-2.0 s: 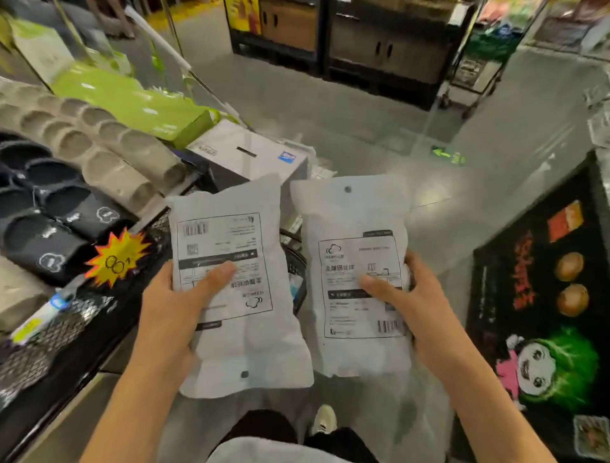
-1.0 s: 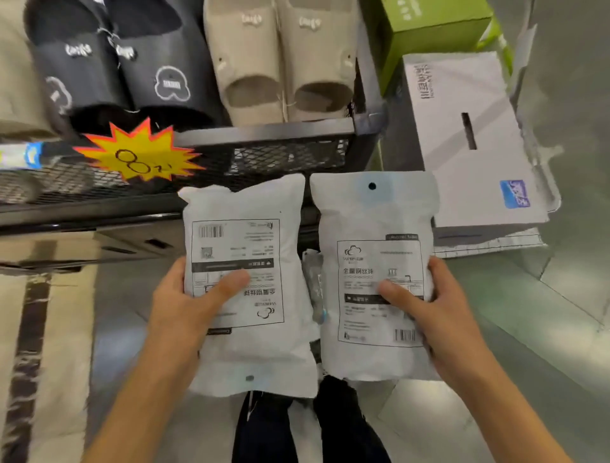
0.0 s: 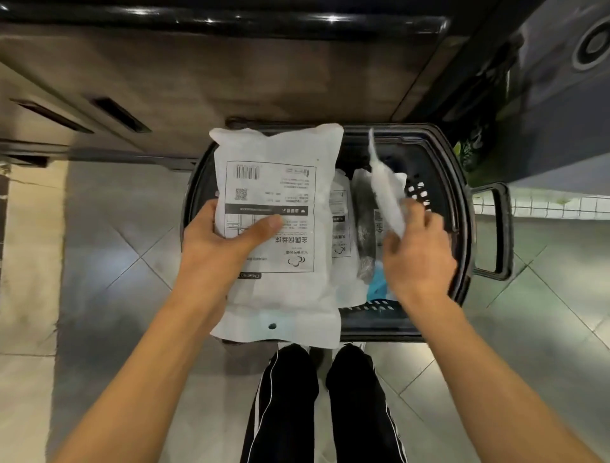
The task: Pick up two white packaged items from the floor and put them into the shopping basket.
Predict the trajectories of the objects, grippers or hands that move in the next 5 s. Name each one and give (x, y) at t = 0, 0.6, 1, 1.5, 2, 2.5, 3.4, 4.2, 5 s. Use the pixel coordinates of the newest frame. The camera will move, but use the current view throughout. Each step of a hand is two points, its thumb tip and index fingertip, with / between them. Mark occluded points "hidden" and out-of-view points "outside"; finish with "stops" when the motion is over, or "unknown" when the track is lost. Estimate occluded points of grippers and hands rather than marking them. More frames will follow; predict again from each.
white steel scourer packet: (276, 234) (289, 241) (332, 176) (314, 239) (312, 235) (312, 235) hidden hidden hidden
white steel scourer packet: (388, 196) (385, 218) (380, 236) (380, 236) (380, 236) (380, 236) hidden hidden hidden
left hand: (279, 222)/(258, 201) (286, 232)/(271, 213) (317, 221)/(299, 181) (249, 252)/(291, 251) (292, 203)/(289, 148) unknown
right hand: (389, 234)/(405, 203) (374, 234)/(384, 197) (409, 194)/(422, 168) (431, 175)/(438, 148) (379, 199)/(390, 156) unknown

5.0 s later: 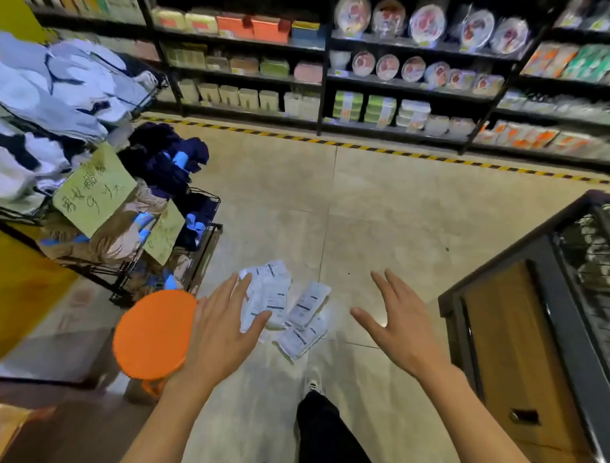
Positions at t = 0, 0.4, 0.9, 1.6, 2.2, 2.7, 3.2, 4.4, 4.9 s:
white steel scourer packet: (275, 299) (275, 299) (275, 299) (275, 299) (274, 302) (280, 303) (276, 279) (284, 129) (416, 187)
white steel scourer packet: (309, 305) (309, 305) (309, 305) (309, 305) (308, 295) (316, 291) (315, 285) (397, 161) (537, 324)
left hand: (266, 309)/(248, 273) (273, 229)/(260, 214) (276, 277)/(268, 263) (271, 294)/(263, 284) (270, 297)/(258, 291) (283, 304)/(274, 299) (279, 284)/(274, 277) (291, 116)/(282, 111) (419, 176)/(423, 160)
right hand: (354, 305)/(374, 267) (326, 231)/(339, 218) (312, 279)/(322, 265) (310, 300)/(322, 301) (308, 296)/(309, 292) (318, 290)/(317, 288) (318, 283)/(317, 281) (406, 148)/(402, 151) (565, 321)/(562, 311)

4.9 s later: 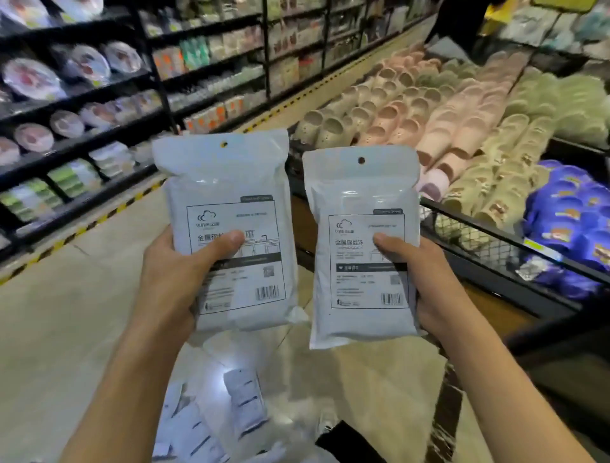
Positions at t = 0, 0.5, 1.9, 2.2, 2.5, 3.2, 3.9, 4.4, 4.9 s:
white steel scourer packet: (234, 237) outside hidden hidden hidden hidden outside outside outside
white steel scourer packet: (365, 246) outside hidden hidden hidden hidden outside outside outside
left hand: (240, 239)/(226, 223) outside unknown
right hand: (375, 238)/(367, 232) outside unknown

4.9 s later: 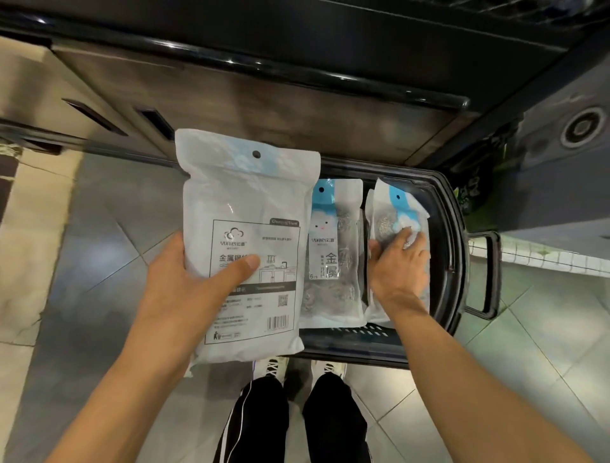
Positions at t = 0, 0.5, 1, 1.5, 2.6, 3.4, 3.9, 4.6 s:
white steel scourer packet: (248, 248) (235, 222) (264, 238) (269, 249) hidden hidden hidden hidden
left hand: (254, 261)/(234, 240) (235, 248)/(200, 243) (290, 272)/(287, 223) (272, 240)/(262, 199) unknown
right hand: (373, 239)/(413, 228) (372, 229)/(402, 199) (375, 221)/(400, 178) (360, 224)/(386, 174) unknown

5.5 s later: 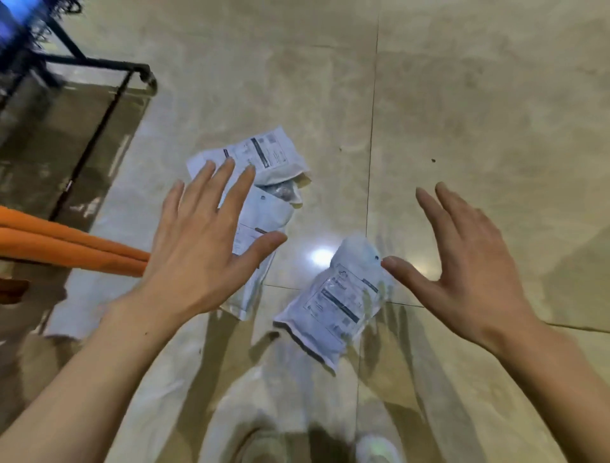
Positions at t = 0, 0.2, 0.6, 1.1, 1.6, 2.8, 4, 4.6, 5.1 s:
white steel scourer packet: (336, 304) (336, 304) (336, 304) (332, 296) (341, 277) hidden hidden hidden hidden
left hand: (281, 229)/(247, 174) (287, 249)/(260, 200) (263, 248)/(237, 198) (249, 252)/(225, 211) (252, 247)/(220, 235) unknown
right hand: (388, 256)/(418, 195) (365, 265)/(393, 211) (361, 289)/(393, 270) (331, 290)/(345, 297) (350, 271)/(341, 258) unknown

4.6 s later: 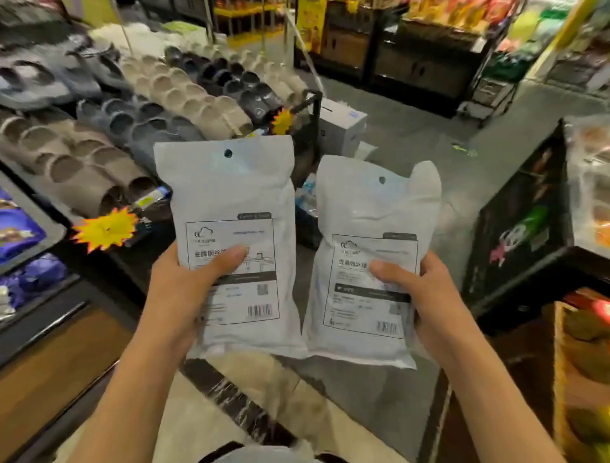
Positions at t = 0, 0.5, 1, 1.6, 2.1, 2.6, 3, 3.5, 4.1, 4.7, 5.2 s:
white steel scourer packet: (236, 248) (374, 156) (405, 98) (415, 69) (370, 74) (344, 109) (331, 150) (314, 186) (322, 203) (326, 195) (326, 195)
white steel scourer packet: (370, 261) (473, 174) (476, 107) (467, 68) (407, 63) (366, 87) (349, 130) (345, 150) (346, 158) (336, 158) (337, 172)
left hand: (242, 257)/(231, 236) (382, 155)/(371, 148) (410, 96)/(401, 94) (422, 65)/(409, 66) (379, 69)/(363, 73) (349, 104)/(340, 107) (338, 144)/(329, 151) (324, 188)/(318, 189) (335, 193)/(320, 191) (323, 178)/(315, 178) (324, 186)/(316, 183)
right hand: (371, 266)/(373, 244) (476, 180)/(480, 169) (476, 112)/(480, 106) (467, 72)/(467, 72) (407, 69)/(405, 68) (367, 92)/(361, 94) (350, 136)/(344, 135) (345, 155)/(341, 153) (345, 163)/(342, 159) (338, 165)/(335, 159) (329, 179)/(323, 176)

